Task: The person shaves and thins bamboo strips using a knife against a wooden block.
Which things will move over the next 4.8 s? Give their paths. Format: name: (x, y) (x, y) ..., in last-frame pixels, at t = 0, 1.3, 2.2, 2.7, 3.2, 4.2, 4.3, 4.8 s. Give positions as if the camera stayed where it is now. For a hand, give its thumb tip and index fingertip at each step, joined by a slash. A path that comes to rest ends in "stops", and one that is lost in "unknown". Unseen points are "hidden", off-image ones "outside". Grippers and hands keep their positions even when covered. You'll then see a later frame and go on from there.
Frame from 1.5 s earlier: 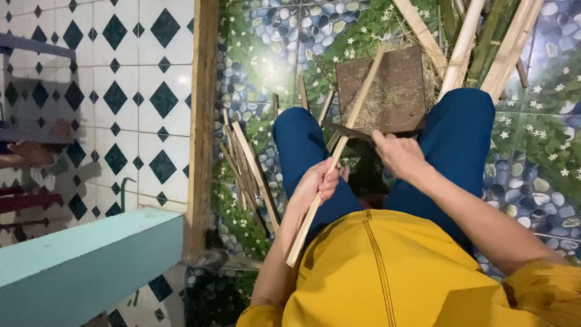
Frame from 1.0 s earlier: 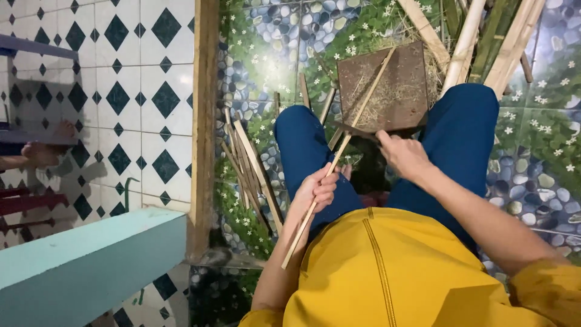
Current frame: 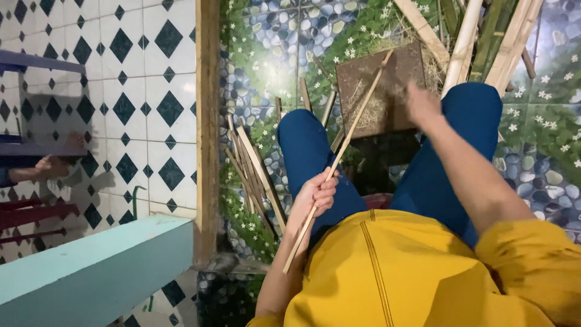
long bamboo strip: (338, 161) (337, 163) (331, 167) (342, 118) (343, 68) (337, 97) (357, 111) (353, 161)
dark-bladed knife: (399, 89) (387, 101) (409, 75) (385, 104) (382, 92) (460, 65) (457, 75) (384, 92)
left hand: (326, 170)/(335, 172) (327, 168)/(335, 175) (323, 170)/(330, 175) (341, 139)/(345, 140) (354, 88)/(351, 75) (193, 111)/(250, 88) (204, 138)/(267, 106) (346, 166)/(354, 160)
right hand: (410, 100)/(411, 93) (403, 118)/(401, 110) (420, 92)/(423, 83) (375, 125)/(378, 131) (364, 137)/(373, 125) (458, 99)/(459, 85) (457, 101)/(461, 90) (408, 106)/(402, 89)

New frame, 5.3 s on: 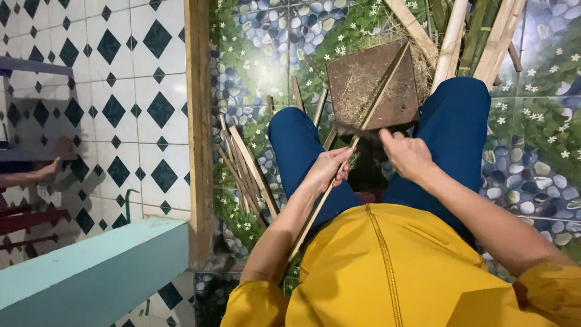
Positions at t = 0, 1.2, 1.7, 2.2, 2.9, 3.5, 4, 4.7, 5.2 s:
long bamboo strip: (350, 151) (337, 168) (334, 172) (350, 128) (345, 127) (345, 135) (342, 136) (343, 134) (345, 131)
dark-bladed knife: (366, 134) (387, 73) (403, 59) (378, 98) (371, 91) (361, 119) (355, 116) (383, 87) (362, 107)
left hand: (351, 149)/(349, 147) (336, 164)/(341, 162) (335, 166)/(342, 165) (352, 116)/(356, 122) (345, 120)/(349, 124) (342, 120)/(346, 122) (339, 119)/(342, 121) (344, 121)/(349, 128) (343, 119)/(348, 127)
right hand: (388, 144)/(387, 137) (406, 90)/(408, 84) (413, 81)/(416, 74) (398, 116)/(396, 111) (391, 115)/(388, 104) (382, 132)/(382, 128) (381, 132)/(377, 123) (401, 100)/(399, 97) (383, 126)/(380, 115)

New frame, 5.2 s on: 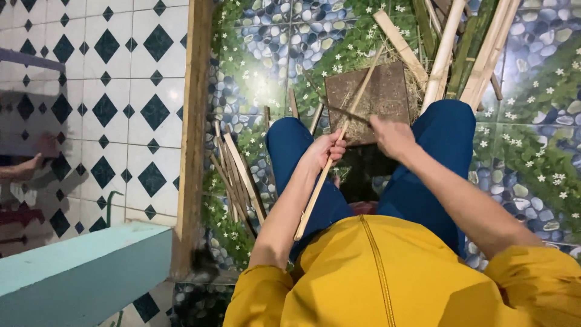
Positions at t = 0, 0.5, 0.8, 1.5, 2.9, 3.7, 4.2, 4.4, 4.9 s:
long bamboo strip: (340, 140) (339, 143) (337, 146) (338, 147) (339, 156) stops
dark-bladed knife: (358, 117) (368, 104) (351, 130) (377, 101) (358, 132) (367, 96) (371, 110) (366, 126) (389, 89)
left hand: (339, 128)/(344, 136) (337, 131)/(345, 139) (337, 133)/(344, 140) (337, 134)/(344, 142) (337, 141)/(346, 150) (332, 146)/(341, 154) stops
right hand: (377, 135)/(375, 126) (386, 121)/(383, 113) (375, 141)/(371, 131) (390, 117)/(387, 107) (383, 142)/(377, 134) (386, 110)/(386, 105) (388, 125)/(384, 112) (383, 140)/(383, 136) (402, 103)/(400, 96)

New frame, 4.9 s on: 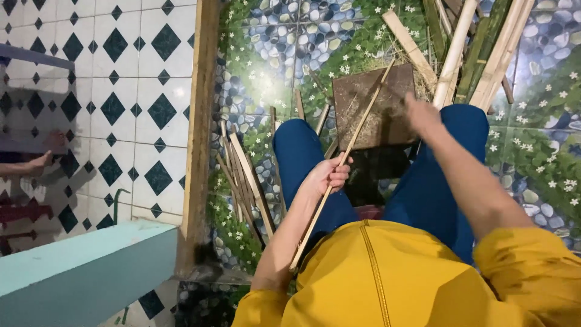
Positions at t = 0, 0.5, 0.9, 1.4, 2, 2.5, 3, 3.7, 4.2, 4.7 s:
dark-bladed knife: (398, 95) (412, 69) (373, 136) (367, 134) (397, 98) (369, 126) (378, 121) (405, 96) (359, 147) (364, 143)
left hand: (341, 153)/(350, 159) (342, 153)/(349, 160) (351, 154)/(354, 157) (350, 153)/(352, 158) (348, 156)/(352, 159) (349, 156)/(351, 157) (350, 159)/(347, 153) (347, 159)/(348, 158) (341, 150)/(347, 154) (345, 145)/(347, 147)
right hand: (410, 110)/(408, 102) (427, 88)/(429, 85) (395, 150)/(394, 143) (395, 147)/(388, 137) (413, 121)/(413, 110) (393, 138)/(389, 132) (392, 129)/(392, 125) (420, 118)/(423, 109) (386, 156)/(382, 152) (385, 160)/(385, 151)

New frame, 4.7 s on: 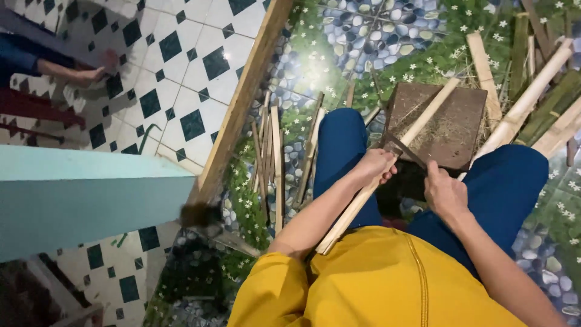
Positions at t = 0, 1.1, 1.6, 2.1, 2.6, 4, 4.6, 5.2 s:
dark-bladed knife: (412, 154) (413, 147) (433, 131) (437, 127) (425, 139) (404, 155) (438, 126) (416, 160)
left hand: (391, 152)/(392, 154) (400, 153)/(400, 157) (396, 156)/(392, 157) (397, 153)/(400, 160) (399, 152)/(404, 161) (393, 151)/(393, 172) (389, 158)/(398, 166) (393, 166)/(397, 178)
right hand: (430, 178)/(432, 168) (428, 170)/(435, 167) (450, 158)/(451, 152) (451, 150)/(451, 146) (444, 162)/(442, 156) (426, 177)/(426, 169) (443, 156)/(452, 147) (429, 176)/(431, 171)

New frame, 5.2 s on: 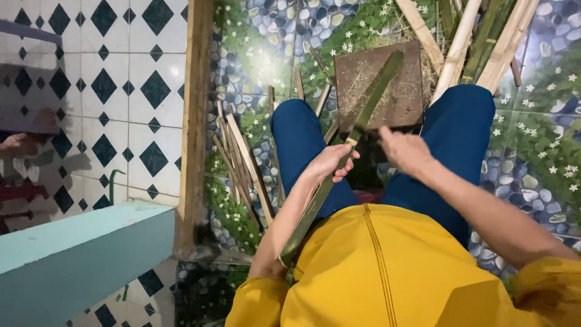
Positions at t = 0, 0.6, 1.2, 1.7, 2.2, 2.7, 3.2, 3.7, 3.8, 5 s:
long bamboo strip: (343, 156) (345, 158) (343, 157) (343, 156) (342, 161) (343, 158) (342, 158) (334, 165) stops
dark-bladed knife: (369, 132) (366, 128) (361, 130) (370, 110) (358, 128) (395, 93) (378, 109) (392, 92) (379, 105) (383, 100)
right hand: (385, 144)/(386, 138) (387, 139)/(385, 132) (390, 145)/(385, 134) (392, 125)/(393, 118) (407, 121)/(405, 110) (410, 115)/(412, 107) (396, 126)/(395, 119) (408, 112)/(409, 105) (399, 124)/(399, 115) (394, 115)/(397, 112)

